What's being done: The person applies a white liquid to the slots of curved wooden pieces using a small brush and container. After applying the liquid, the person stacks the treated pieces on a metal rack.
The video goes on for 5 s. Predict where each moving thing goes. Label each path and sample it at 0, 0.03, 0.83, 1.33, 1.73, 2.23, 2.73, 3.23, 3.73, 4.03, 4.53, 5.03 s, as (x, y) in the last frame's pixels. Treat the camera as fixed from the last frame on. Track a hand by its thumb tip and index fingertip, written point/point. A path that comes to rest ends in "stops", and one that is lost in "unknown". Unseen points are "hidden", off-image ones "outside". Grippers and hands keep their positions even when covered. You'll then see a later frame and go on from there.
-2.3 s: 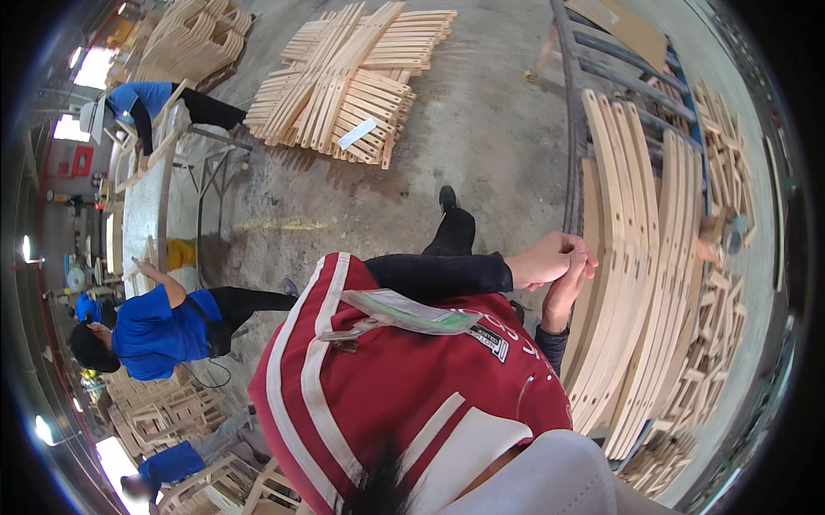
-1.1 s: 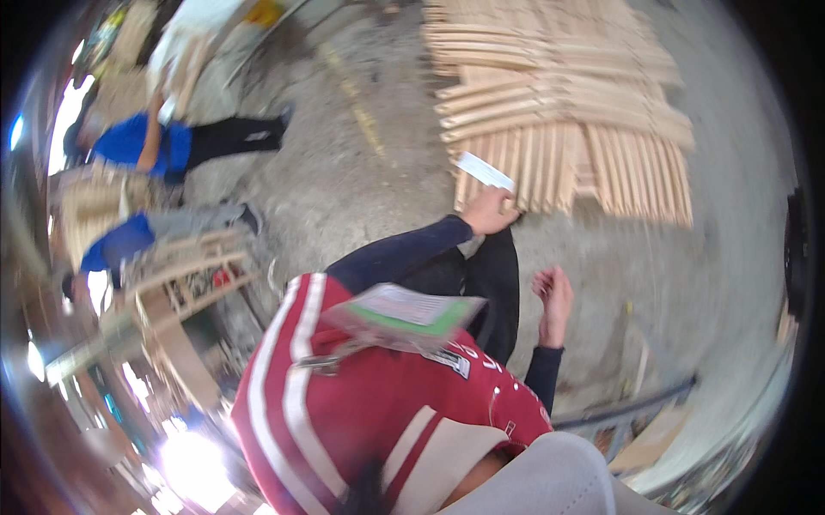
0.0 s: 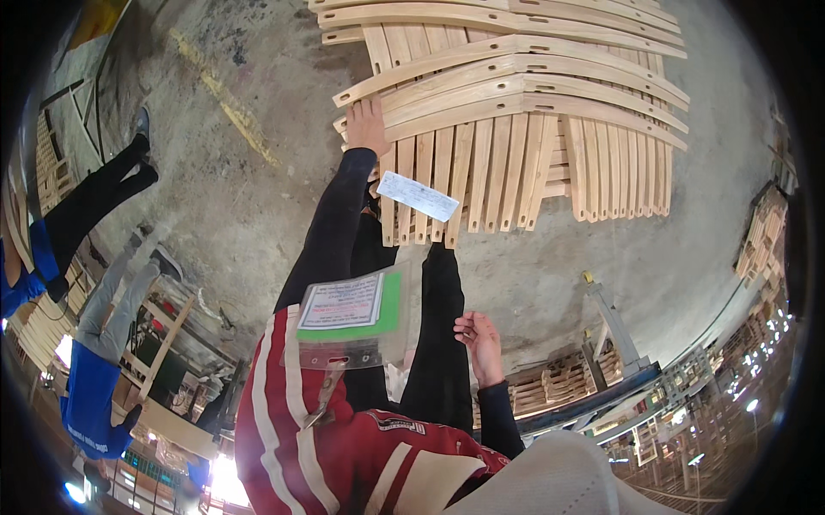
bundle of curved wooden pieces: (520, 84) (522, 84) (503, 282) (450, 356) (435, 400) (439, 459) (435, 481) (441, 487) (440, 495) stops
left hand: (385, 134)/(375, 92) (384, 134)/(374, 92) (374, 441)/(329, 408) (280, 385)/(244, 350) (269, 332)/(290, 298) (461, 414)/(516, 423) (503, 452)/(515, 453) (514, 432)/(516, 440) (502, 429)/(507, 438) (535, 431)/(551, 420) (527, 420)/(531, 404) (518, 366)/(531, 350)
right hand: (478, 313)/(464, 314) (479, 313)/(466, 313) (504, 193)/(480, 174) (521, 273)/(505, 245) (481, 375)/(487, 357) (424, 414)/(437, 405) (410, 432)/(422, 426) (386, 447)/(387, 436) (390, 446)/(388, 435) (374, 442)/(376, 433) (391, 447)/(395, 440) (454, 460)/(449, 460)

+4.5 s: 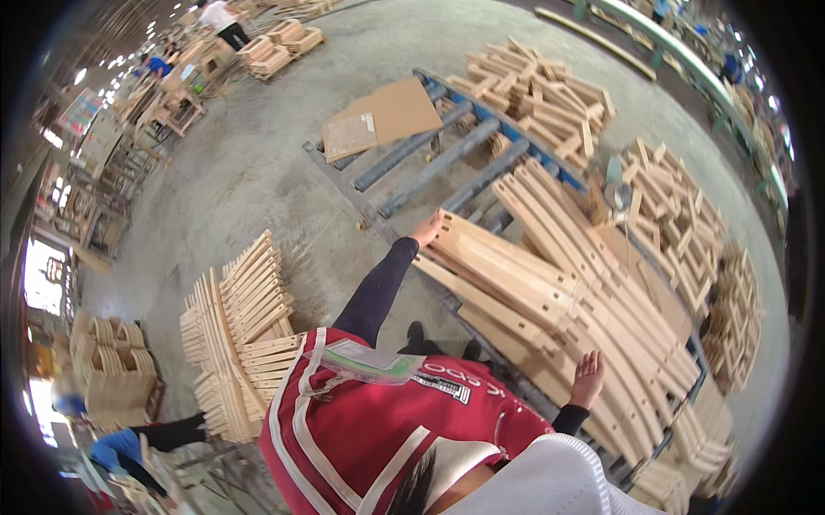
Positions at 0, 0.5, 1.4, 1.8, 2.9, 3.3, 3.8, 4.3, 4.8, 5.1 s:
bundle of curved wooden pieces: (214, 360) (214, 360) (214, 360) (214, 360) (233, 368) (235, 367) (234, 367) (237, 365) (204, 389) (214, 429)
left hand: (442, 212)/(441, 212) (368, 296)/(355, 291) (360, 454)/(363, 453) (332, 460)/(335, 460) (254, 436)/(254, 445) (263, 436)/(266, 441) (270, 430)/(251, 429) (262, 422)/(247, 419) (230, 448)/(215, 440) (221, 504)/(207, 493)
right hand: (603, 359)/(599, 350) (539, 285)/(537, 297) (294, 395)/(297, 401) (268, 413)/(269, 414) (246, 423)/(252, 426) (243, 421)/(249, 423) (242, 420)/(248, 423) (253, 423)/(259, 427) (252, 405)/(255, 410) (250, 410)/(249, 416)

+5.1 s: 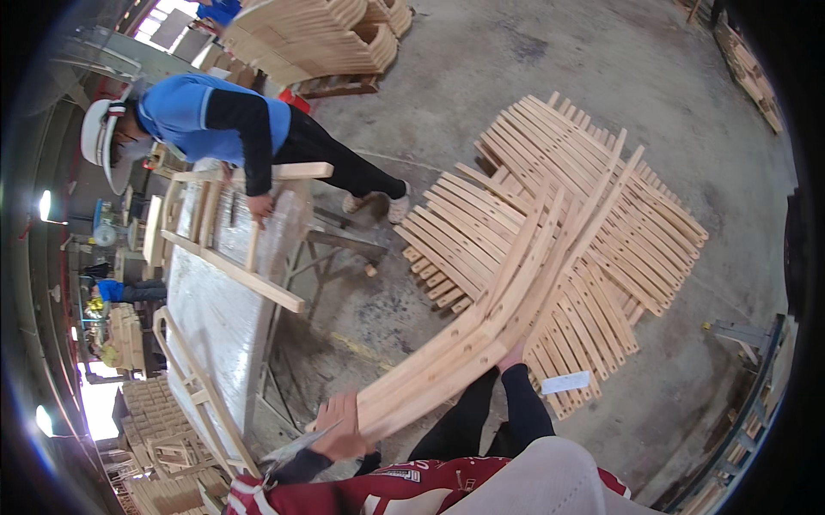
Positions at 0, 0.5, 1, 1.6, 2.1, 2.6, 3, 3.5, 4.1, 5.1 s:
bundle of curved wooden pieces: (490, 330) (492, 368) (554, 431) outside outside outside outside outside outside outside
left hand: (374, 443)/(356, 395) (372, 466)/(352, 425) (391, 396)/(408, 359) (508, 466)/(571, 459) (596, 506)/(639, 514) (668, 506)/(689, 513) unknown
right hand: (520, 328)/(501, 320) (536, 331)/(519, 318) (592, 412)/(583, 390) outside/(548, 511) outside outside outside outside unknown

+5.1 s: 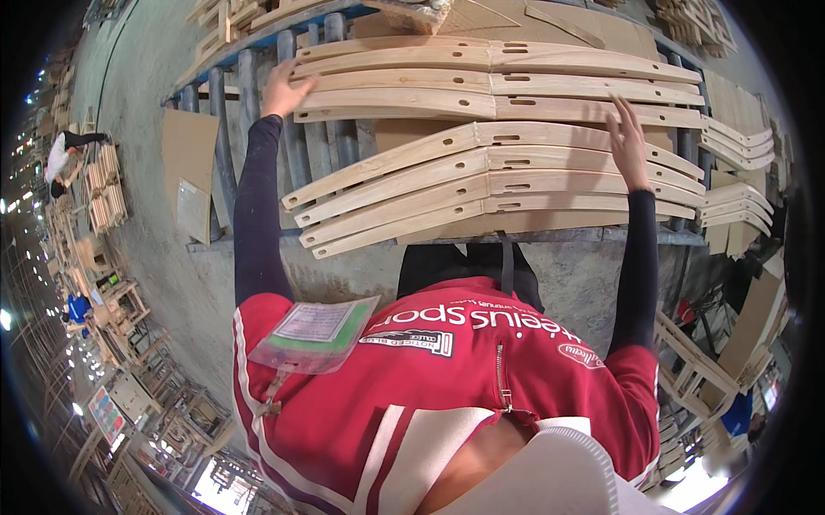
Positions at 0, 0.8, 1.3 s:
bundle of curved wooden pieces: (490, 72) (508, 71) (509, 73)
left hand: (317, 77)/(294, 57) (296, 72)/(295, 63) (293, 64)/(293, 61)
right hand: (610, 115)/(614, 95) (616, 201)/(620, 189) (619, 218)/(624, 207)

